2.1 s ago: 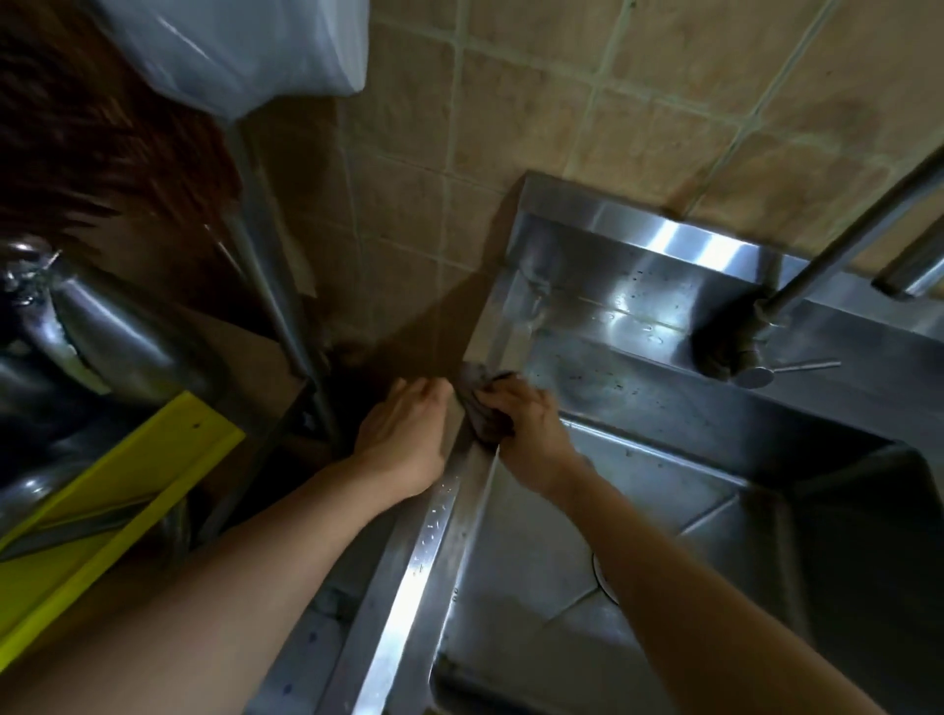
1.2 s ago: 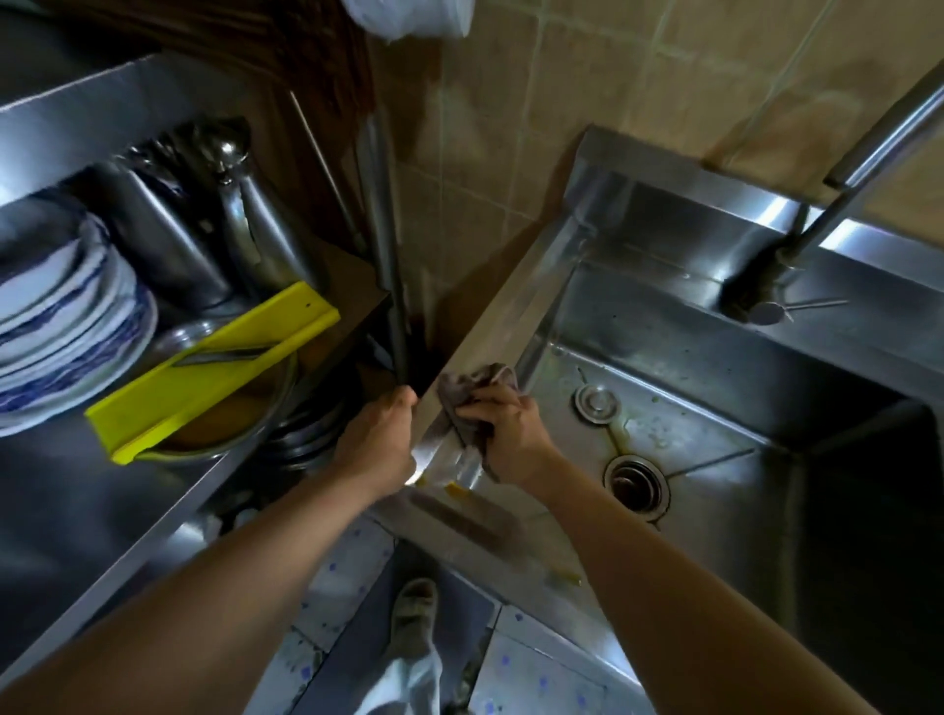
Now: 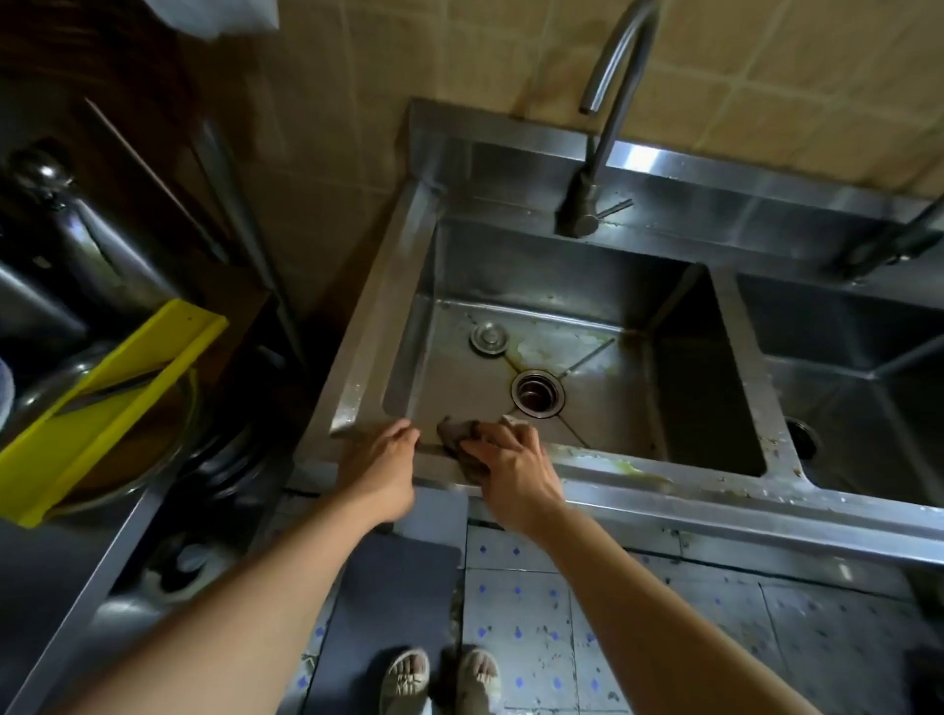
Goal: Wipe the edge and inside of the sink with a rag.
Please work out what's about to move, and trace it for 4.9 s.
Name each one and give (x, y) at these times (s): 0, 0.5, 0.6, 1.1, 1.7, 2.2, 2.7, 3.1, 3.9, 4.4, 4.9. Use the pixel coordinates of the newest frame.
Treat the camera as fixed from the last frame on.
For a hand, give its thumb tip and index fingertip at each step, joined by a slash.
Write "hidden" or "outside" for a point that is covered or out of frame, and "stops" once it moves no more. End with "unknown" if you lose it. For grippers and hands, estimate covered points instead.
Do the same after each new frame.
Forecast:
grey-brown rag: (466, 444) (630, 467) (659, 471) (751, 461) (858, 497) (800, 458) (769, 378) (860, 472) outside outside outside
left hand: (398, 474)/(415, 420) (531, 461)/(543, 435) (566, 466)/(579, 443) (600, 444)/(602, 453) (653, 462)/(661, 470) (657, 453)/(655, 460) (672, 431)/(668, 434) (760, 422)/(764, 405) (857, 460)/(854, 446) (877, 492)/(889, 506) (839, 453)/(851, 449)
right hand: (481, 467)/(459, 433) (654, 499)/(627, 457) (687, 504)/(659, 463) (747, 466)/(736, 444) (879, 499)/(874, 493) (787, 481)/(779, 459) (763, 395)/(753, 375) (865, 483)/(859, 462) outside outside outside

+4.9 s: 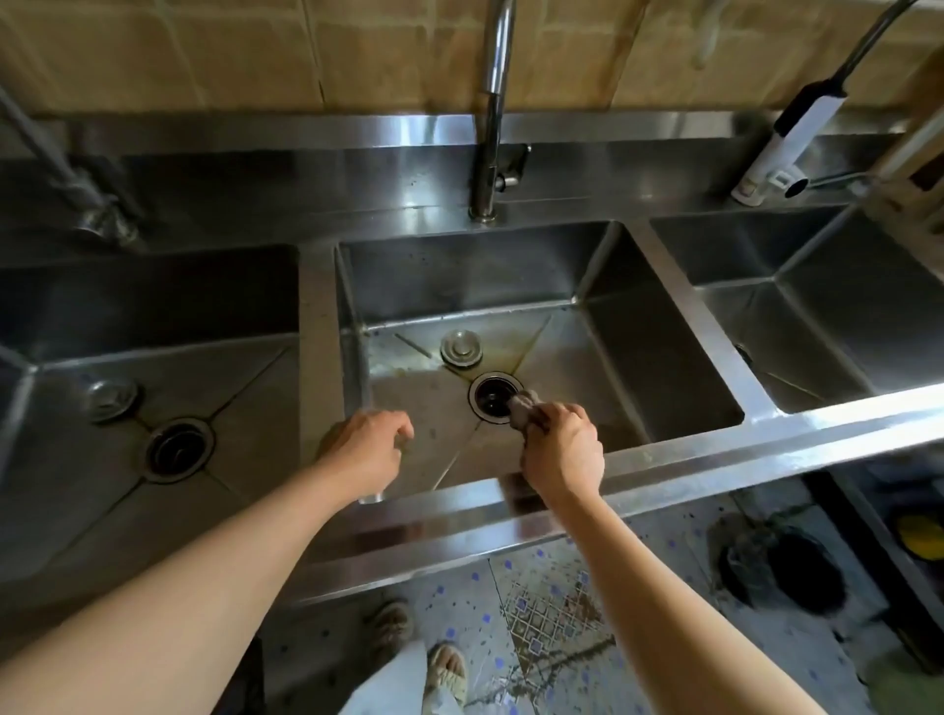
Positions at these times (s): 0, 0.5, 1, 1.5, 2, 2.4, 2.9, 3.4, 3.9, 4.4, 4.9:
grey-brown rag: (527, 413) (468, 429) (421, 434) (438, 428) (504, 339) (523, 317) (511, 382) (433, 341) (514, 369) (518, 370) (506, 363)
round metal drain stopper: (460, 348) (460, 348) (460, 348) (460, 348) (460, 348) (463, 347) (453, 370) (440, 396) (452, 363) stops
left hand: (395, 443)/(413, 431) (342, 408)/(367, 386) (363, 376)/(386, 357) (411, 384)/(420, 372) (446, 376)/(447, 349) (474, 364)/(456, 323) (476, 408)/(487, 381) (446, 410)/(435, 363) (460, 373)/(444, 341) (468, 358)/(448, 337) (482, 342)/(515, 348)
right hand: (541, 419)/(536, 412) (469, 424)/(476, 416) (423, 418)/(419, 412) (437, 445)/(425, 432) (515, 353)/(502, 337) (528, 325)/(516, 313) (508, 378)/(490, 373) (439, 346)/(418, 337) (529, 371)/(508, 360) (521, 361)/(509, 339) (505, 358)/(503, 353)

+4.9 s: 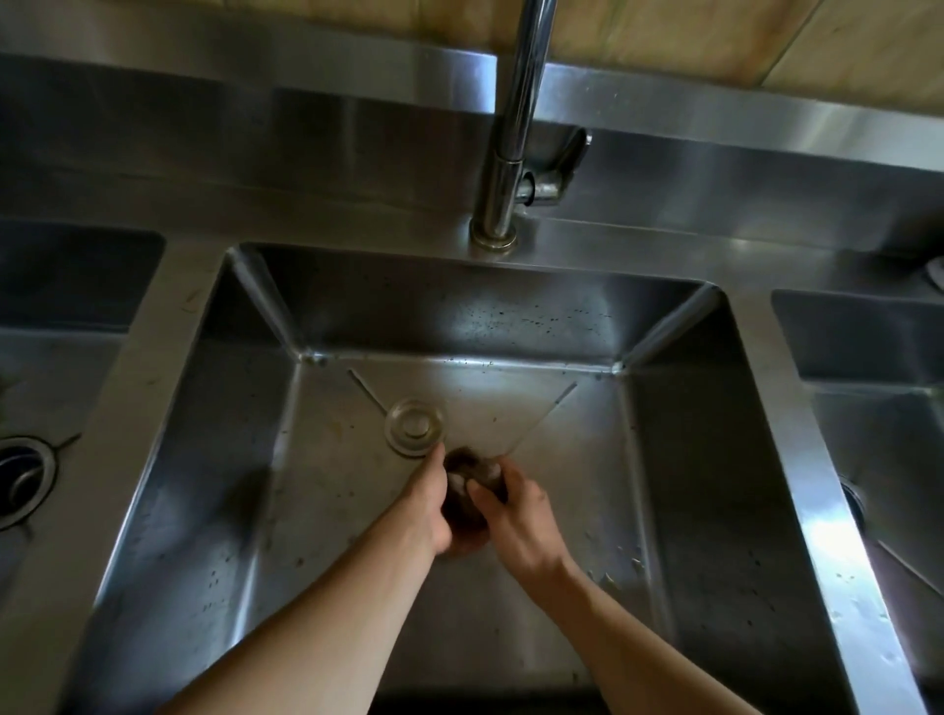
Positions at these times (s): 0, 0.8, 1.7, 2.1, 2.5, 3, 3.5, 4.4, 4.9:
left hand: (448, 437)/(493, 467) (455, 449)/(471, 473) (451, 465)/(456, 476) (488, 477)/(489, 485) (480, 467)/(482, 486) (478, 464)/(476, 491) (472, 477)/(465, 494) (451, 457)/(463, 467) (457, 439)/(456, 464)
right hand: (471, 482)/(469, 473) (488, 441)/(472, 458) (480, 463)/(467, 479) (459, 488)/(465, 426) (469, 453)/(468, 475) (472, 461)/(472, 449) (437, 465)/(460, 462) (471, 464)/(458, 477) (476, 469)/(453, 480)

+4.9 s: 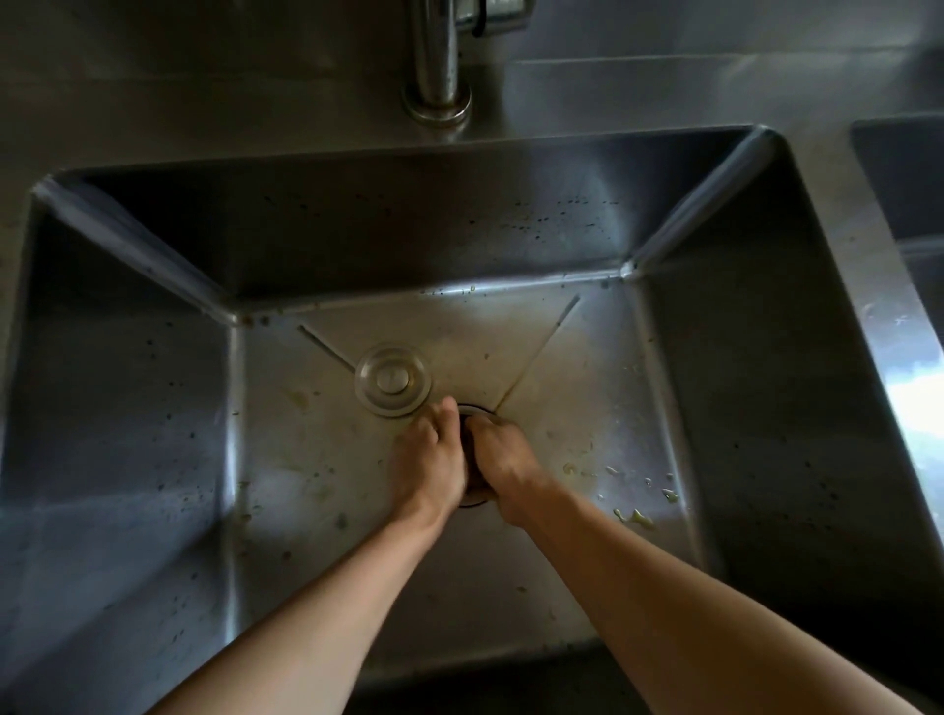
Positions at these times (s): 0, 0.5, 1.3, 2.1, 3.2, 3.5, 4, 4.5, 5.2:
grey-brown rag: (470, 457) (480, 457) (470, 448) (485, 465) (492, 466) (485, 472) (436, 432) (505, 452) (557, 599)
left hand: (441, 395)/(447, 421) (469, 396)/(465, 430) (444, 406)/(435, 409) (479, 397)/(471, 427) (509, 400)/(488, 426) (503, 403)/(482, 432) (403, 392)/(405, 420) (375, 473)/(384, 421) (463, 605)/(382, 597)
right hand: (471, 424)/(446, 440) (460, 424)/(454, 450) (481, 403)/(468, 430) (468, 420)/(464, 448) (465, 425)/(469, 458) (459, 428)/(478, 456) (492, 449)/(483, 439) (519, 449)/(538, 420) (742, 550)/(804, 616)

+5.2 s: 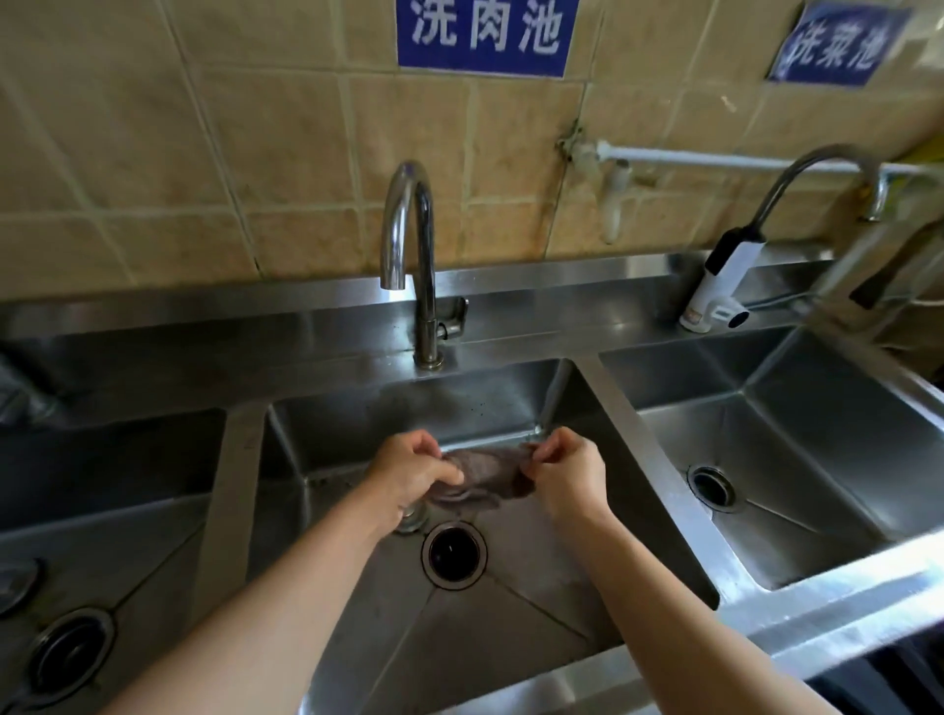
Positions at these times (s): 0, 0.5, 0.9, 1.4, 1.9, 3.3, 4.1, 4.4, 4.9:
grey-brown rag: (485, 475) (535, 464) (588, 440) (605, 424) (576, 336) (480, 272) (627, 274) (658, 270) (605, 302)
left hand: (461, 482)/(443, 459) (501, 450)/(492, 436) (559, 400)/(570, 384) (562, 410)/(575, 385) (475, 354)/(485, 339) (461, 362)/(471, 354) (513, 349)/(516, 344) (517, 343)/(520, 342) (512, 354)/(513, 334)
right hand: (542, 470)/(540, 462) (587, 410)/(600, 428) (634, 394)/(633, 403) (617, 429)/(601, 409) (579, 325)/(571, 304) (472, 301)/(462, 267) (605, 288)/(634, 256) (641, 263)/(672, 260) (595, 289)/(626, 296)

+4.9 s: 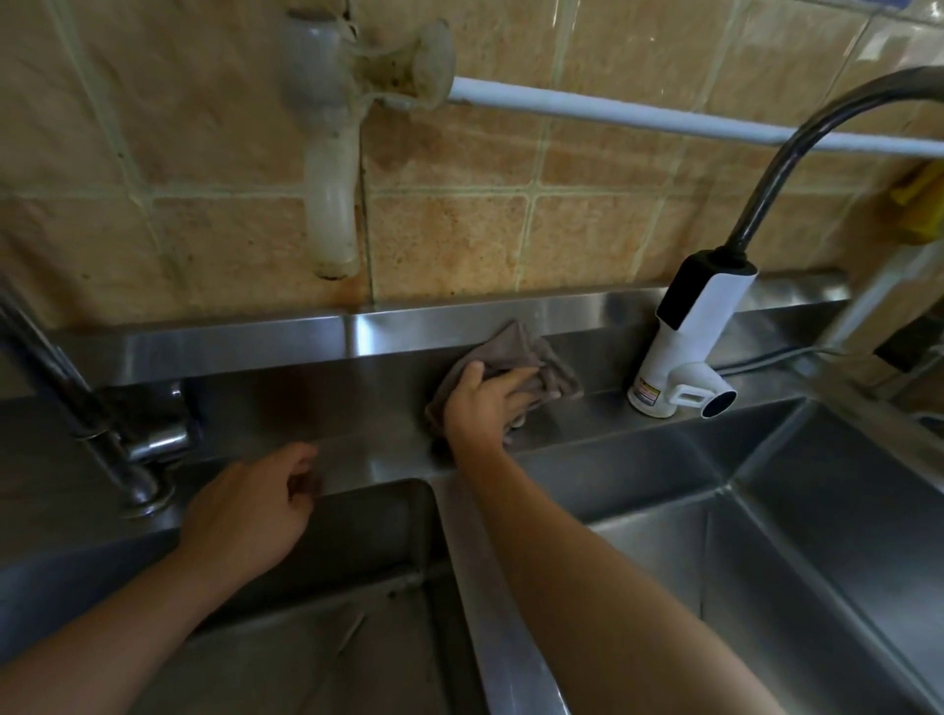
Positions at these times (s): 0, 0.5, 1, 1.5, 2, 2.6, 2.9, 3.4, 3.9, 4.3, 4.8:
grey-brown rag: (501, 380) (478, 380) (356, 400) (254, 429) (232, 516) (407, 454) (320, 466) (587, 421) (406, 447) (473, 603) (479, 570)
left hand: (307, 490)/(322, 447) (215, 544)/(244, 501) (107, 592)/(150, 528) (106, 580)/(137, 535) (82, 586)/(131, 530) (87, 569)/(122, 522) (200, 531)/(224, 495) (323, 502)/(355, 467) (327, 513)/(355, 451) (353, 550)/(370, 471) (416, 590)/(449, 515)
right hand: (480, 361)/(538, 369) (451, 360)/(511, 374) (360, 386)/(403, 376) (253, 420)/(265, 427) (230, 491)/(221, 472) (389, 452)/(408, 426) (301, 501)/(318, 443) (568, 413)/(597, 396) (417, 449)/(393, 435) (472, 655)/(453, 573) (463, 629)/(471, 538)

